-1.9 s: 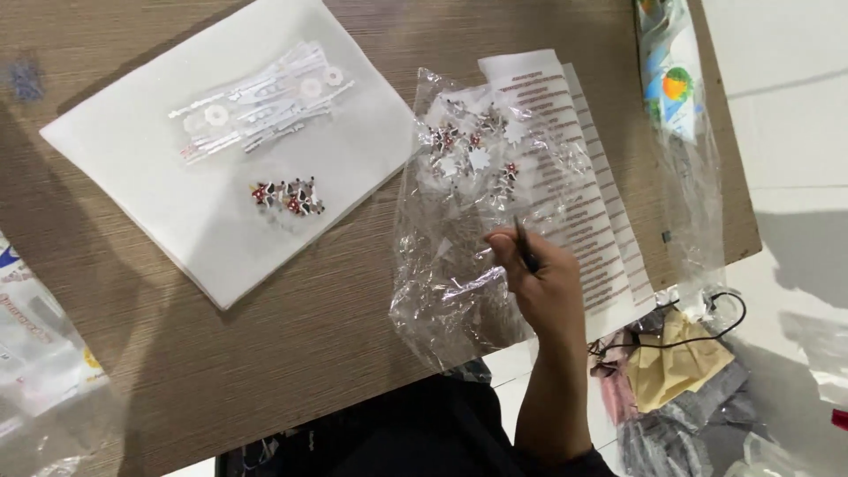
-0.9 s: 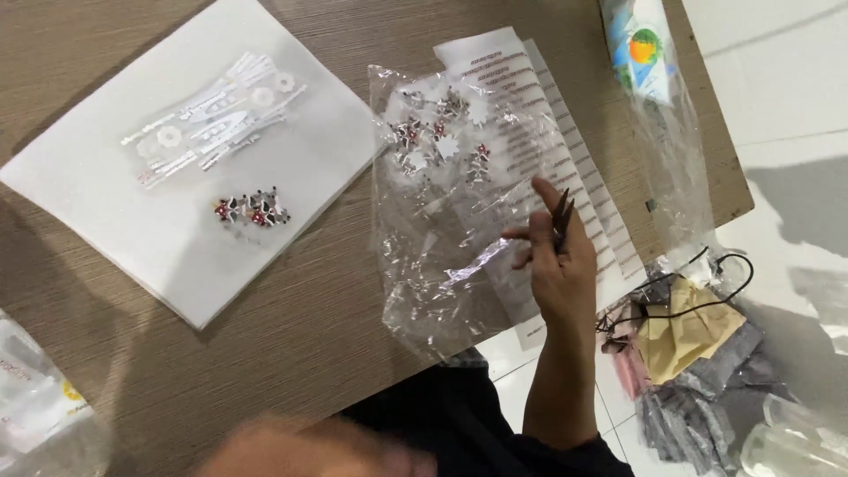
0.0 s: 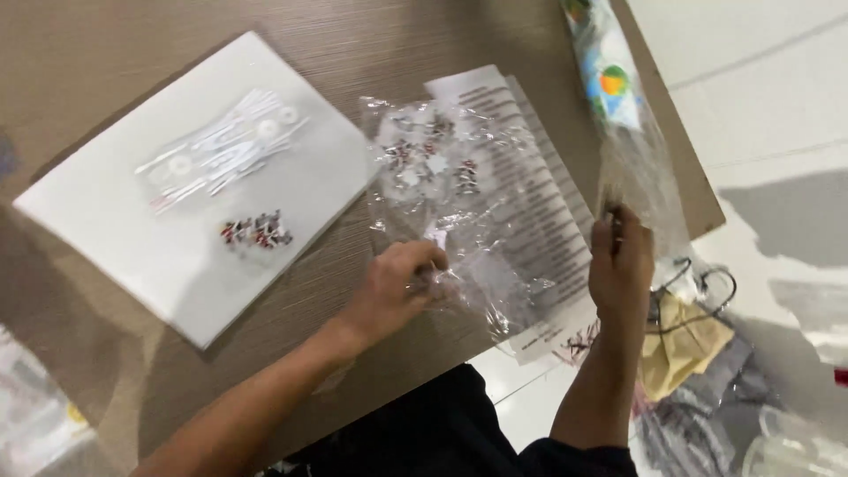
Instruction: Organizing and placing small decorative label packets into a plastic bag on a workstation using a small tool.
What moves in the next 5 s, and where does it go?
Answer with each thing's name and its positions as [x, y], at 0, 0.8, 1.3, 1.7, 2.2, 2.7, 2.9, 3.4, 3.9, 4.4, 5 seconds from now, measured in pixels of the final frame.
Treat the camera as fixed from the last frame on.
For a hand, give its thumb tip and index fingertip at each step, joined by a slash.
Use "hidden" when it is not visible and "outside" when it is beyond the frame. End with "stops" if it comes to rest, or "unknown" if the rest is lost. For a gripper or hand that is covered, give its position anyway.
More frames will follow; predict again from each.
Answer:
dark thread snips: [615, 228] [546, 234] [546, 234] [546, 234] [546, 234] [546, 234] [546, 234] [546, 234] [546, 234] [546, 234] [556, 236]
clear plastic bag: [457, 219] [454, 205] [453, 210] [457, 216] [469, 207] [460, 228] [458, 232] [449, 241] stops
bunch of small labels: hidden hidden hidden hidden hidden hidden [485, 301] [627, 357] [452, 188] [442, 237] [443, 240]
left hand: [444, 284]/[445, 270] [478, 304]/[488, 278] [500, 321]/[509, 296] [504, 365]/[507, 295] [481, 268]/[469, 199] [444, 179]/[413, 151] [442, 178]/[413, 141] [462, 213]/[439, 141] [431, 261]/[428, 239] [426, 272]/[424, 234] [426, 244]/[424, 231]
right hand: [603, 221]/[612, 209] [488, 299]/[477, 242] [459, 231]/[431, 170] [402, 199]/[429, 168] [438, 189]/[448, 176] [469, 255]/[454, 232] [512, 302]/[485, 285] [657, 337]/[652, 311] [494, 209]/[470, 197] [472, 259]/[463, 240] [549, 231]/[567, 219]

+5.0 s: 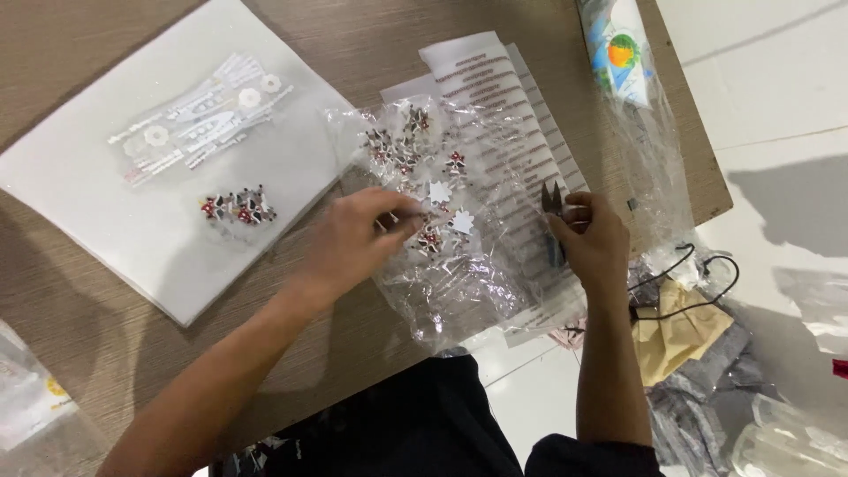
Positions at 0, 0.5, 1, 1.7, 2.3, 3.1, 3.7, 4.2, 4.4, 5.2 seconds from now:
dark thread snips: [554, 223] [504, 253] [452, 274] [372, 271] [358, 262] [356, 258] [354, 257] [349, 254] [349, 254] [399, 251]
small red-and-black label: [413, 216] [362, 201] [340, 232] [329, 240] [336, 247] stops
left hand: [417, 229]/[416, 215] [368, 218]/[356, 205] [342, 251]/[338, 239] [332, 252]/[331, 243] [339, 261]/[339, 253] [341, 262]/[343, 255] [341, 263]/[344, 258] [350, 265]/[351, 262] [349, 265]/[351, 261] [335, 263]/[341, 257]
right hand: [547, 216]/[567, 205] [505, 243]/[510, 236] [475, 252]/[434, 280] [382, 252]/[370, 283] [376, 254]/[372, 292] [372, 254]/[372, 293] [370, 252]/[372, 294] [367, 249]/[367, 291] [368, 250]/[370, 292] [412, 233]/[404, 273]

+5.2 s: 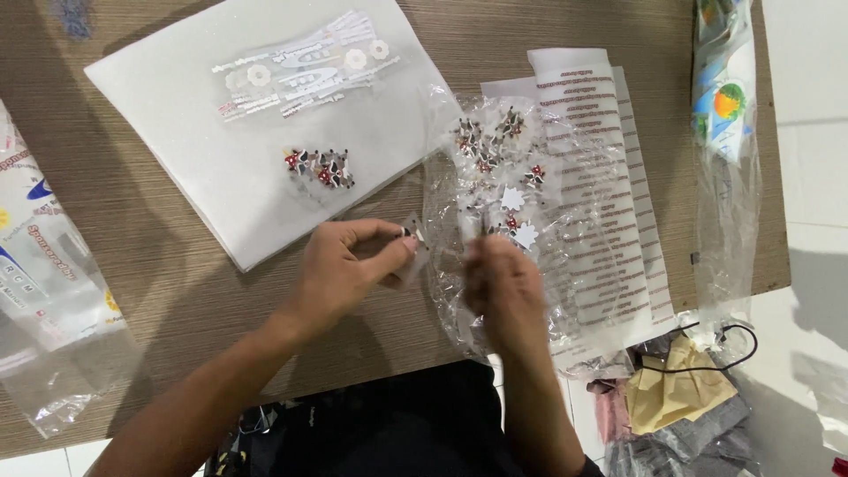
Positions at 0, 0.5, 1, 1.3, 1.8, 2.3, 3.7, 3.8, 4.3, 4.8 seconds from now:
dark thread snips: [482, 252] [511, 254] [517, 235] [528, 234] [526, 208] [538, 203] [542, 193] [546, 193] [539, 196] [523, 236]
small red-and-black label: [412, 233] [332, 179] hidden hidden hidden [340, 187] stops
left hand: [411, 247]/[414, 242] [346, 194]/[332, 160] [391, 219]/[374, 170] [401, 232]/[390, 185] [406, 242]/[405, 206] [411, 247]/[411, 208] [414, 247]/[416, 209] [413, 248]/[416, 210] [413, 250]/[415, 211] [435, 275]/[443, 234]
right hand: [492, 236]/[474, 273] [469, 260]/[511, 217] [491, 234]/[533, 198] [505, 226]/[521, 210] [499, 207]/[521, 193] [496, 202]/[519, 189] [508, 200]/[535, 178] [507, 201]/[541, 173] [509, 197]/[536, 171] [475, 253]/[516, 192]

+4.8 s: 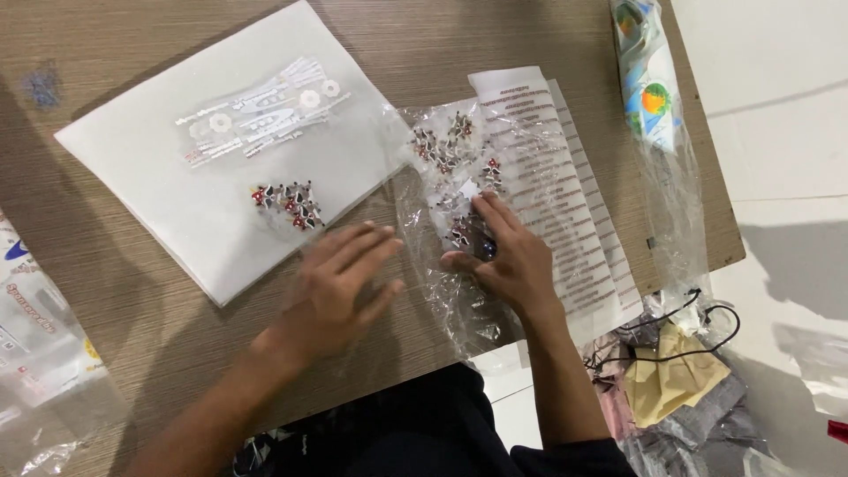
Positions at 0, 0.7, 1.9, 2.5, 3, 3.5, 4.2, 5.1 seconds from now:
dark thread snips: [484, 240] [499, 241] [478, 277] [448, 251] [446, 248] [408, 270] [388, 261] [385, 259]
small red-and-black label: hidden [462, 232] [399, 253] [377, 254] [371, 255] [360, 242] [364, 249] [365, 248]
left hand: [402, 285]/[405, 245] [429, 344]/[446, 298] [399, 280]/[401, 267] [381, 271]/[378, 248] [375, 269]/[374, 254] [369, 252]/[367, 241] [370, 256]/[372, 247] [373, 257]/[373, 249]
right hand: [441, 261]/[472, 200] [465, 251]/[471, 220] [433, 286]/[429, 250] [389, 264]/[396, 247] [401, 258]/[400, 247] [418, 258]/[396, 288] [404, 261]/[394, 298] [398, 258]/[394, 303]

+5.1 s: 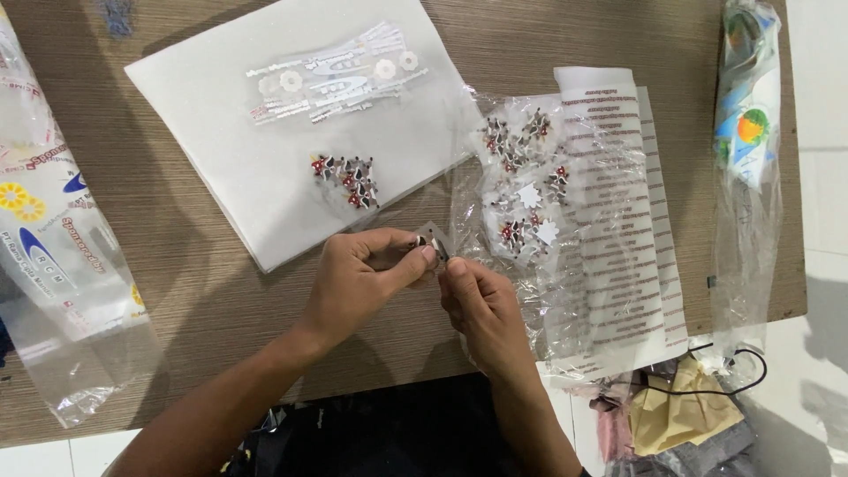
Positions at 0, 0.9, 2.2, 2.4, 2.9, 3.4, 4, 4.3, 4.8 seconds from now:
dark thread snips: [443, 256] [442, 252] [442, 246] [441, 242] [467, 240] [507, 235] [521, 283] [582, 255] [547, 225]
small red-and-black label: [427, 241] [428, 244] [430, 244] [429, 242] [432, 246] [438, 267] [361, 189] [347, 176] [352, 177]
left hand: [435, 254]/[434, 243] [439, 259]/[439, 248] [440, 256]/[440, 251] [440, 253]/[440, 249] [441, 255]/[441, 253] [444, 279]/[445, 276] [363, 200]/[358, 181] [350, 185]/[347, 163] [434, 242]/[425, 202]
right hand: [457, 256]/[443, 302] [457, 252]/[445, 298] [456, 248]/[432, 280] [454, 244]/[435, 285] [478, 240]/[451, 279] [470, 233]/[461, 243] [475, 277]/[470, 279] [557, 241]/[556, 230] [523, 227]/[554, 202]

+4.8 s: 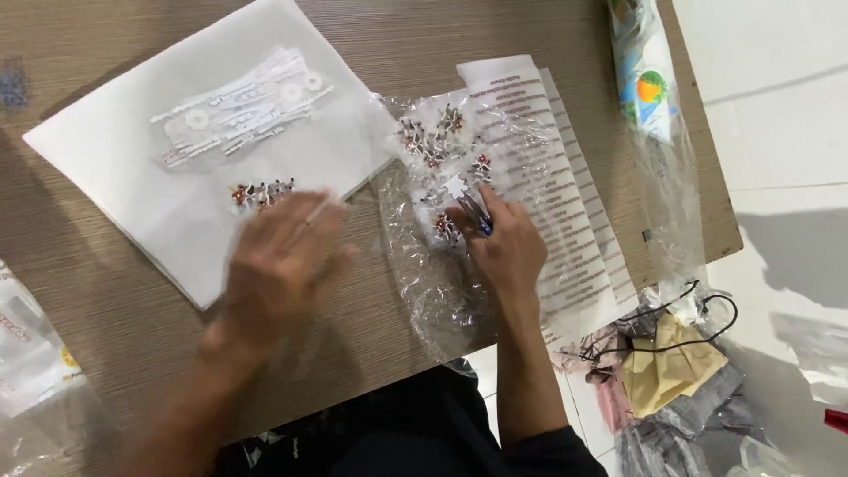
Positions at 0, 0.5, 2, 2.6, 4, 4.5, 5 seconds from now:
dark thread snips: [477, 212] [483, 206] [445, 173] [466, 168] [423, 247] [417, 253] [396, 280]
small red-and-black label: hidden hidden hidden [452, 186] [371, 250] [367, 255] [340, 242]
left hand: [355, 248]/[339, 211] [430, 356]/[434, 293] [432, 356]/[436, 296] [432, 357]/[435, 297] [368, 262]/[372, 251] [369, 266]/[370, 252] [345, 252]/[346, 243]
right hand: [453, 219]/[482, 190] [449, 202]/[473, 198] [446, 198]/[457, 172] [427, 190]/[448, 171] [390, 259]/[390, 261] [380, 264]/[382, 268] [404, 255]/[379, 292]

